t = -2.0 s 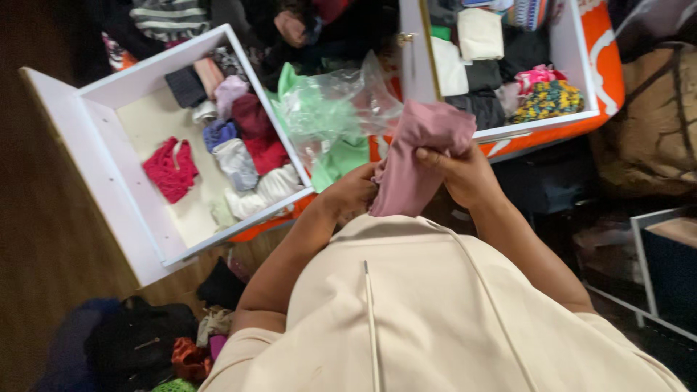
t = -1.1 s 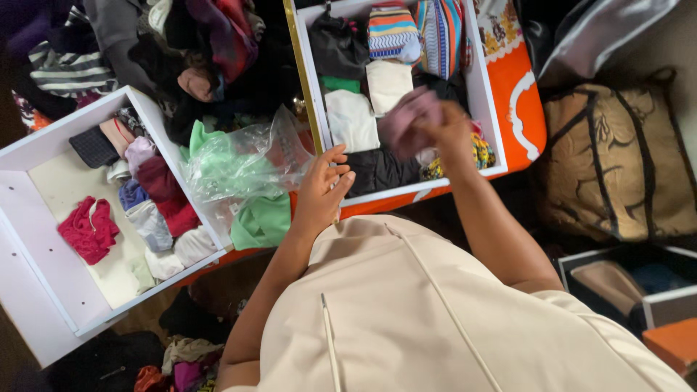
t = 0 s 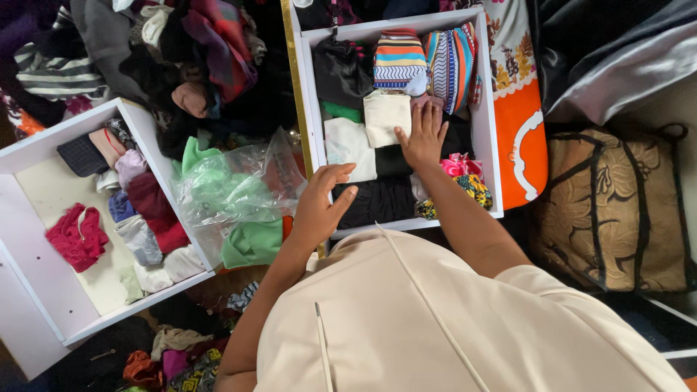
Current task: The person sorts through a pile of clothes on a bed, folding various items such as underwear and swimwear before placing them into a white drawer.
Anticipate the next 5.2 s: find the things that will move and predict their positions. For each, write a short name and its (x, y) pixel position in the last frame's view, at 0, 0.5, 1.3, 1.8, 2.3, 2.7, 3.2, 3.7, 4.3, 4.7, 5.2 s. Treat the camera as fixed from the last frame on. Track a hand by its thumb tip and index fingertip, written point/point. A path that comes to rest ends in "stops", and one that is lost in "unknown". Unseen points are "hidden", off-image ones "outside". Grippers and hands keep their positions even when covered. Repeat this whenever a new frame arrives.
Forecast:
mauve folded garment: (427, 110) (418, 118) (405, 130) stops
dusty pink underwear: (191, 99) (191, 99) (191, 99) (191, 99) (168, 128) (185, 187) (193, 238) (194, 269) (193, 288) (206, 299) (181, 294)
left hand: (353, 188)/(351, 165) (325, 188)/(323, 169) (191, 237)/(189, 225) (189, 162)/(196, 156) (153, 136)/(160, 130) (168, 193)/(189, 190) (191, 259)/(170, 233) (144, 300)/(145, 289) (80, 318)/(76, 324) (129, 317)/(122, 310) (198, 304)/(184, 288)
right hand: (396, 127)/(419, 103) (392, 114)/(404, 94) (188, 229)/(188, 216) (204, 194)/(205, 182) (188, 191)/(191, 178) (167, 169)/(171, 167) (191, 237)/(189, 219) (253, 253)/(236, 250) (277, 247)/(283, 238) (284, 260)/(296, 257) (206, 282)/(204, 276)

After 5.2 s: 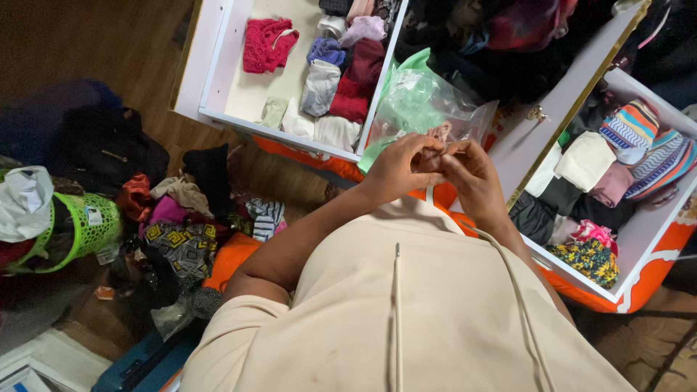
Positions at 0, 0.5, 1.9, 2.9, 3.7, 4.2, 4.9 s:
dusty pink underwear: (432, 152) (401, 188) (371, 140) (273, 81) (265, 85) stops
left hand: (438, 171)/(438, 151) (386, 172)/(397, 158) (344, 130)/(368, 131) (267, 76)/(261, 69) (318, 88)/(318, 72) (372, 71)/(375, 60) (377, 51)/(380, 45)
right hand: (449, 160)/(447, 156) (425, 199)/(415, 180) (382, 160)/(376, 149) (324, 111)/(326, 104) (366, 97)/(372, 90) (422, 38)/(424, 34) outside

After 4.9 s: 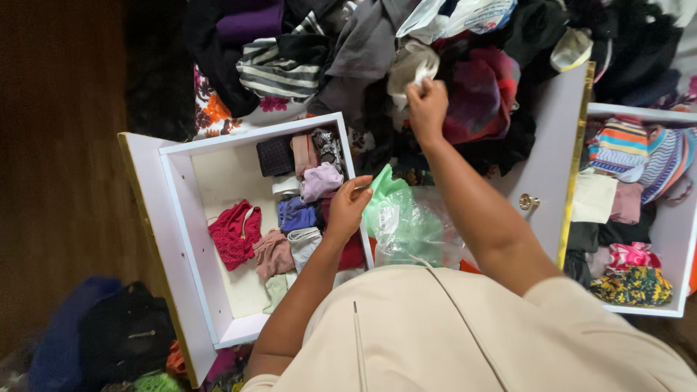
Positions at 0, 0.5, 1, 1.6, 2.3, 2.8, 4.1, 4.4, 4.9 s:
white lace underwear: (413, 70) (423, 238) (438, 293) (419, 346) (400, 379) (415, 377) outside outside (332, 373)
left hand: (371, 191)/(370, 180) (365, 177)/(394, 173) (404, 291)/(412, 260) (368, 319)/(376, 308) (399, 351)/(397, 329) (388, 327)/(395, 315) (369, 355)/(363, 342) (346, 346)/(343, 337) (239, 332)/(230, 324)
right hand: (411, 86)/(420, 81) (465, 205)/(464, 205) (470, 266)/(464, 252) (475, 304)/(471, 300) (429, 353)/(436, 329) (403, 370)/(416, 342) (413, 351)/(419, 352) (380, 348)/(380, 348) (441, 347)/(441, 332)

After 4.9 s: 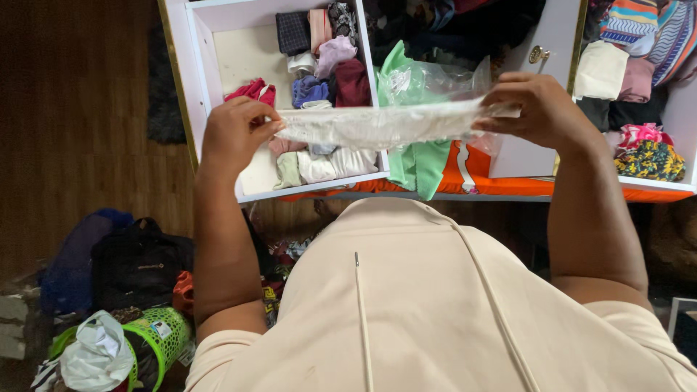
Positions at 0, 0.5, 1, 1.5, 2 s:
white lace underwear: (381, 125) (399, 125) (411, 115) (409, 159) (423, 119)
left hand: (284, 126)/(275, 118) (292, 149)/(272, 142) (389, 122)/(381, 116) (406, 159)/(413, 139) (427, 142)/(426, 123)
right hand: (480, 126)/(479, 110) (514, 117)/(517, 107) (437, 122)/(443, 112) (426, 169)/(412, 137) (444, 113)/(436, 100)

